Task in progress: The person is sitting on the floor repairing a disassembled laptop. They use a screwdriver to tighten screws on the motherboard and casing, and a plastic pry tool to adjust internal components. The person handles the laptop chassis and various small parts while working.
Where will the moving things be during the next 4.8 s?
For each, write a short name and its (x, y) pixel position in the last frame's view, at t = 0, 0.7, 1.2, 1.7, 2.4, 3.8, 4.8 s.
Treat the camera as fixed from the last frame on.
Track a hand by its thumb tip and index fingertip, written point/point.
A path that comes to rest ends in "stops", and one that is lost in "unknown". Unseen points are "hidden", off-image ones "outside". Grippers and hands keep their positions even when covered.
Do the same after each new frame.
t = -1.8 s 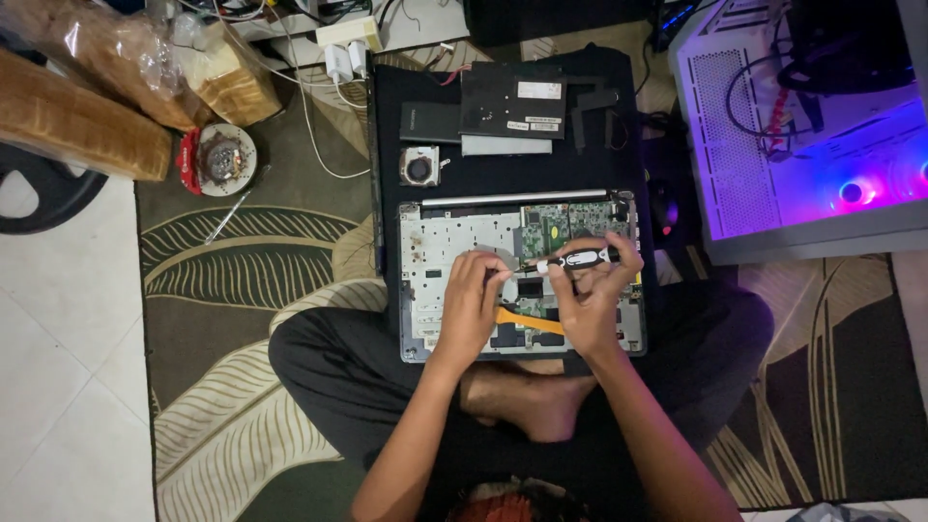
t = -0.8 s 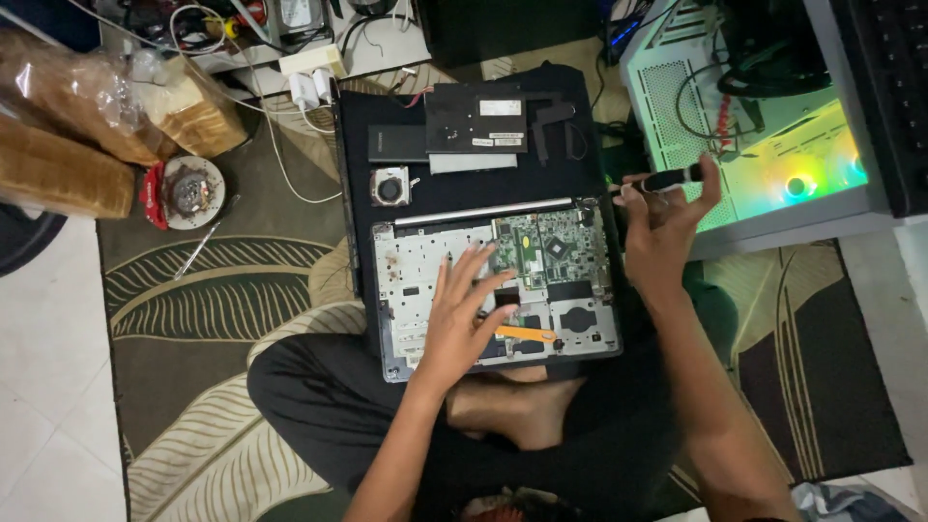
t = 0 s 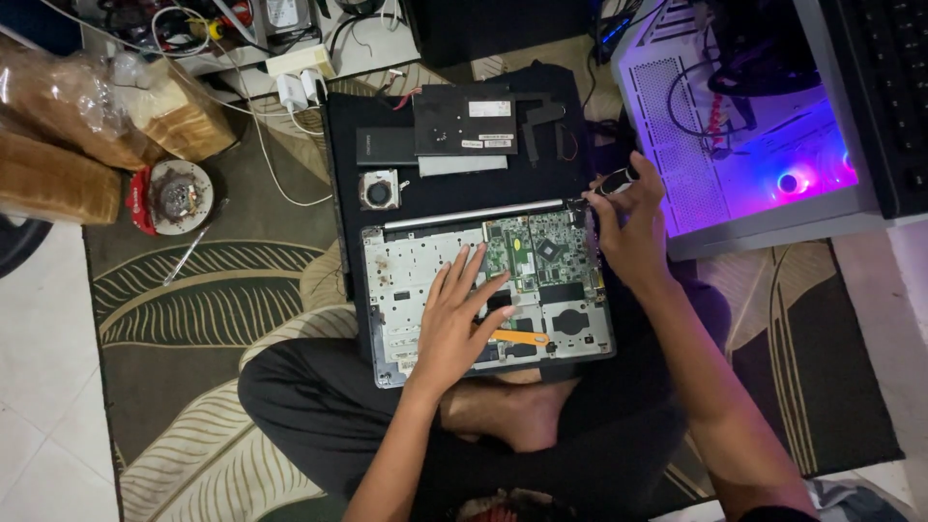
left hand: (515, 308)/(511, 274) (517, 311)/(512, 277) (516, 310)/(513, 279) (513, 309)/(512, 280) (513, 309)/(512, 280) (512, 308)/(511, 281) (534, 282)/(531, 244)
right hand: (598, 199)/(639, 161) (586, 206)/(619, 167) (584, 203)/(631, 167) (576, 203)/(621, 159) (583, 203)/(629, 158) (579, 207)/(626, 167) (586, 199)/(594, 176)

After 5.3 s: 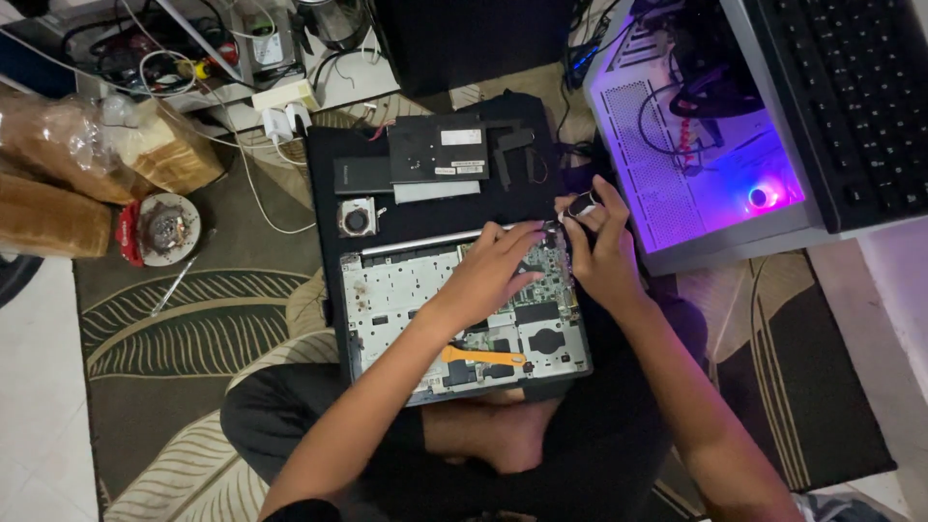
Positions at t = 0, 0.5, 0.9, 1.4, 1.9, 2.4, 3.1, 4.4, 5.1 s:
left hand: (540, 271)/(543, 237) (539, 276)/(540, 241) (469, 396)/(472, 436) (404, 379)/(398, 415) (403, 384)/(393, 428) (405, 383)/(394, 426) (440, 412)/(456, 414) (508, 288)/(504, 260) (411, 155)/(412, 153)
right hand: (566, 220)/(599, 177) (568, 215)/(596, 172) (557, 231)/(592, 187) (569, 221)/(596, 175) (572, 221)/(599, 178) (567, 218)/(581, 173) (565, 220)/(580, 175) (558, 220)/(579, 182) (562, 225)/(587, 187)

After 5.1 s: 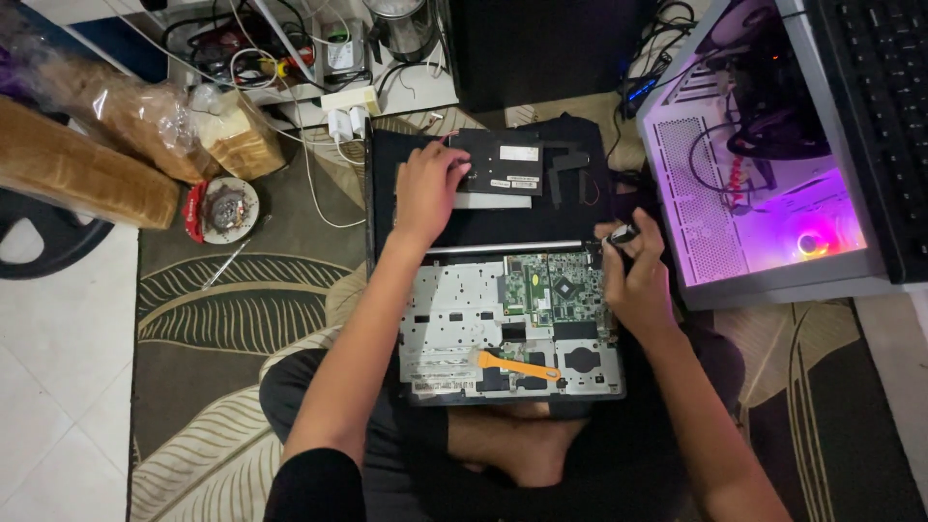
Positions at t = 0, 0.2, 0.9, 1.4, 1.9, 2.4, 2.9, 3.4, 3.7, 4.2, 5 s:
black and white screwdriver: (621, 235) (617, 240) (611, 236) (619, 237) (618, 238) (625, 238) (627, 238) (544, 287) (527, 283) (534, 283) (536, 283)
left hand: (466, 165)/(467, 163) (465, 166)/(464, 167) (454, 158)/(452, 161) (480, 308)/(475, 310) (474, 303)/(471, 309) (475, 305)/(473, 312) (474, 305)/(474, 310) (466, 292)/(474, 298) (460, 287)/(472, 289) (464, 288)/(471, 286) (472, 287)/(476, 280)
right hand: (607, 248)/(638, 213) (598, 245)/(607, 232) (598, 246)/(610, 221) (599, 246)/(642, 217) (598, 245)/(638, 219) (608, 249)/(653, 217) (610, 245)/(660, 212) (514, 294)/(580, 266) (501, 290)/(564, 262) (505, 289)/(570, 265) (508, 284)/(572, 261)

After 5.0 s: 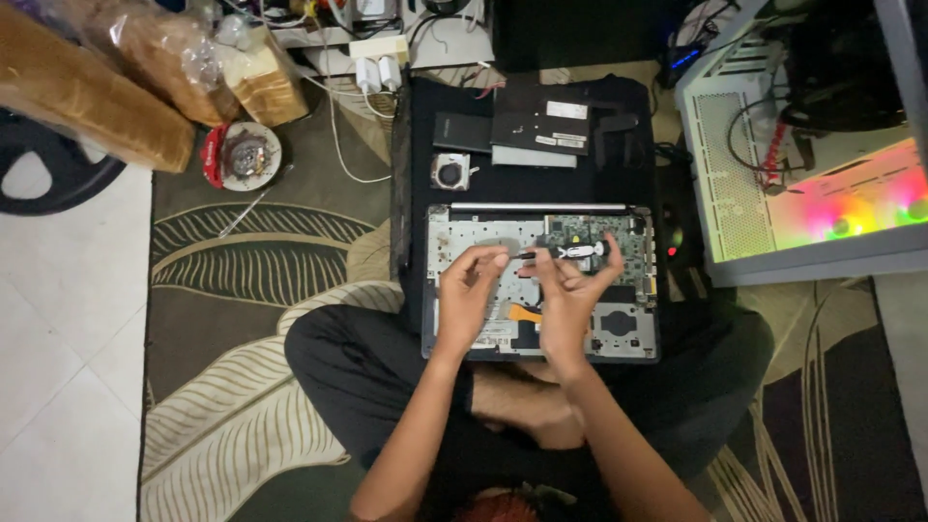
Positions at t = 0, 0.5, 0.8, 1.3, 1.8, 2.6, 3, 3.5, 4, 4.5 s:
black and white screwdriver: (570, 252) (567, 229) (485, 197) (474, 204) (471, 202) (462, 206) (478, 190) (483, 189) (479, 190) (474, 191)
left hand: (505, 253)/(509, 246) (435, 324)/(413, 328) (458, 351)/(466, 353) (451, 345)/(465, 345) (450, 344)/(465, 341) (447, 336)/(458, 352) (447, 337)/(461, 346) (448, 339)/(461, 345) (450, 339)/(460, 349) (446, 337)/(458, 352)
right hand: (542, 252)/(607, 233) (534, 240)/(610, 206) (464, 216)/(502, 174) (456, 220)/(484, 179) (456, 220)/(485, 178) (449, 222)/(470, 178) (461, 207)/(499, 156) (471, 209)/(510, 162) (462, 208)/(506, 157) (453, 211)/(493, 158)

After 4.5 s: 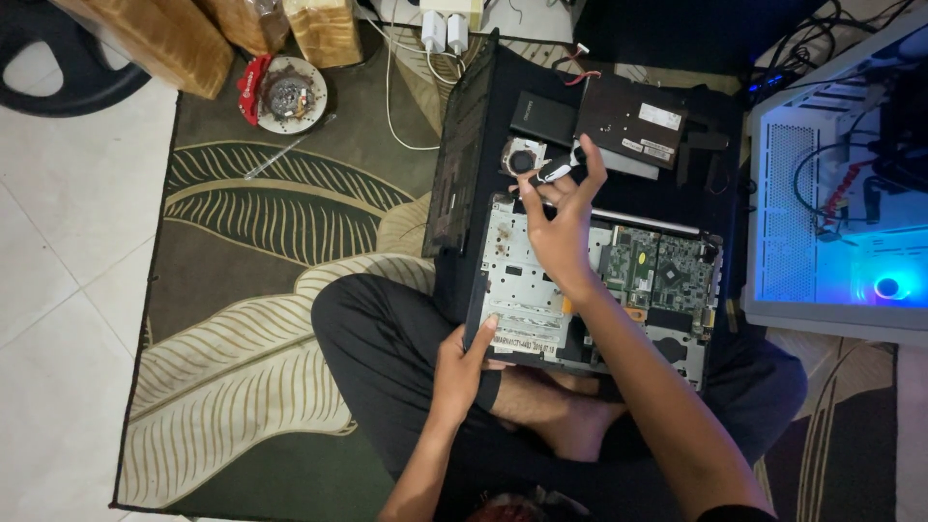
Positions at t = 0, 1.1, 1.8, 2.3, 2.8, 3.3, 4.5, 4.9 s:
black and white screwdriver: (555, 170) (517, 176) (516, 174) (519, 176) (520, 176) (519, 174) (519, 173) (507, 185)
right hand: (525, 186)/(587, 138) (506, 192)/(517, 144) (509, 194)/(518, 139) (497, 193)/(529, 141) (511, 193)/(527, 144) (514, 196)/(529, 152) (514, 196)/(532, 149) (505, 203)/(507, 161)

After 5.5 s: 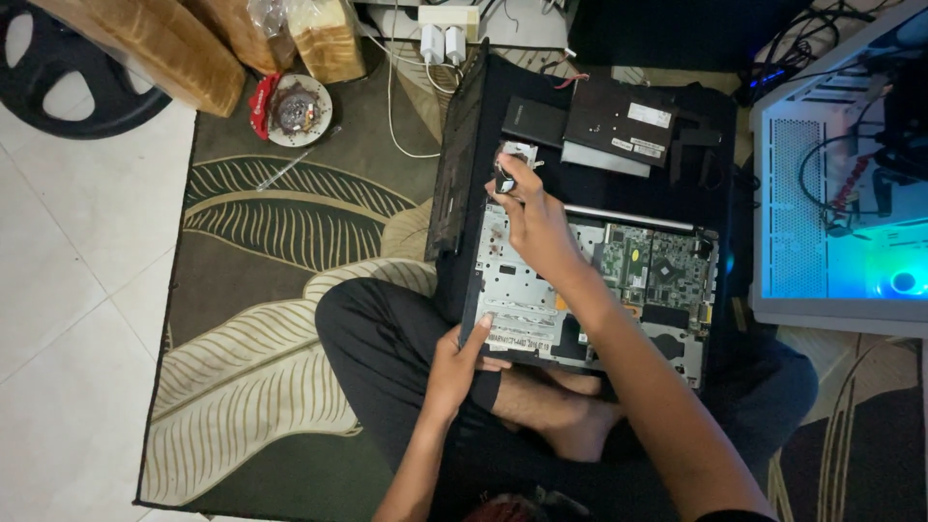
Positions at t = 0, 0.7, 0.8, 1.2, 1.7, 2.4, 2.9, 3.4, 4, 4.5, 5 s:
black and white screwdriver: (506, 183) (503, 187) (504, 187) (505, 183) (555, 334) (505, 283) (558, 270) (592, 249) stops
small orange-handled brush: (594, 307) (594, 307) (594, 307) (594, 307) (594, 307) (597, 308) (691, 240) (688, 230) (688, 240) (683, 288) (730, 285)
left hand: (491, 313)/(497, 334) (489, 313)/(497, 332) (489, 314)/(496, 332) (487, 315)/(495, 330) (444, 358)/(452, 387) (489, 264)/(523, 281) (583, 266)/(583, 258) (618, 259)/(608, 250) stops
right hand: (505, 196)/(508, 154) (504, 198)/(505, 158) (504, 196)/(506, 159) (498, 199)/(503, 155) (582, 364)/(571, 334) (622, 314)/(629, 310) (706, 242)/(695, 234) (694, 228)/(683, 227) (692, 241)/(687, 242) (702, 276)/(696, 274) (767, 291)/(755, 302)

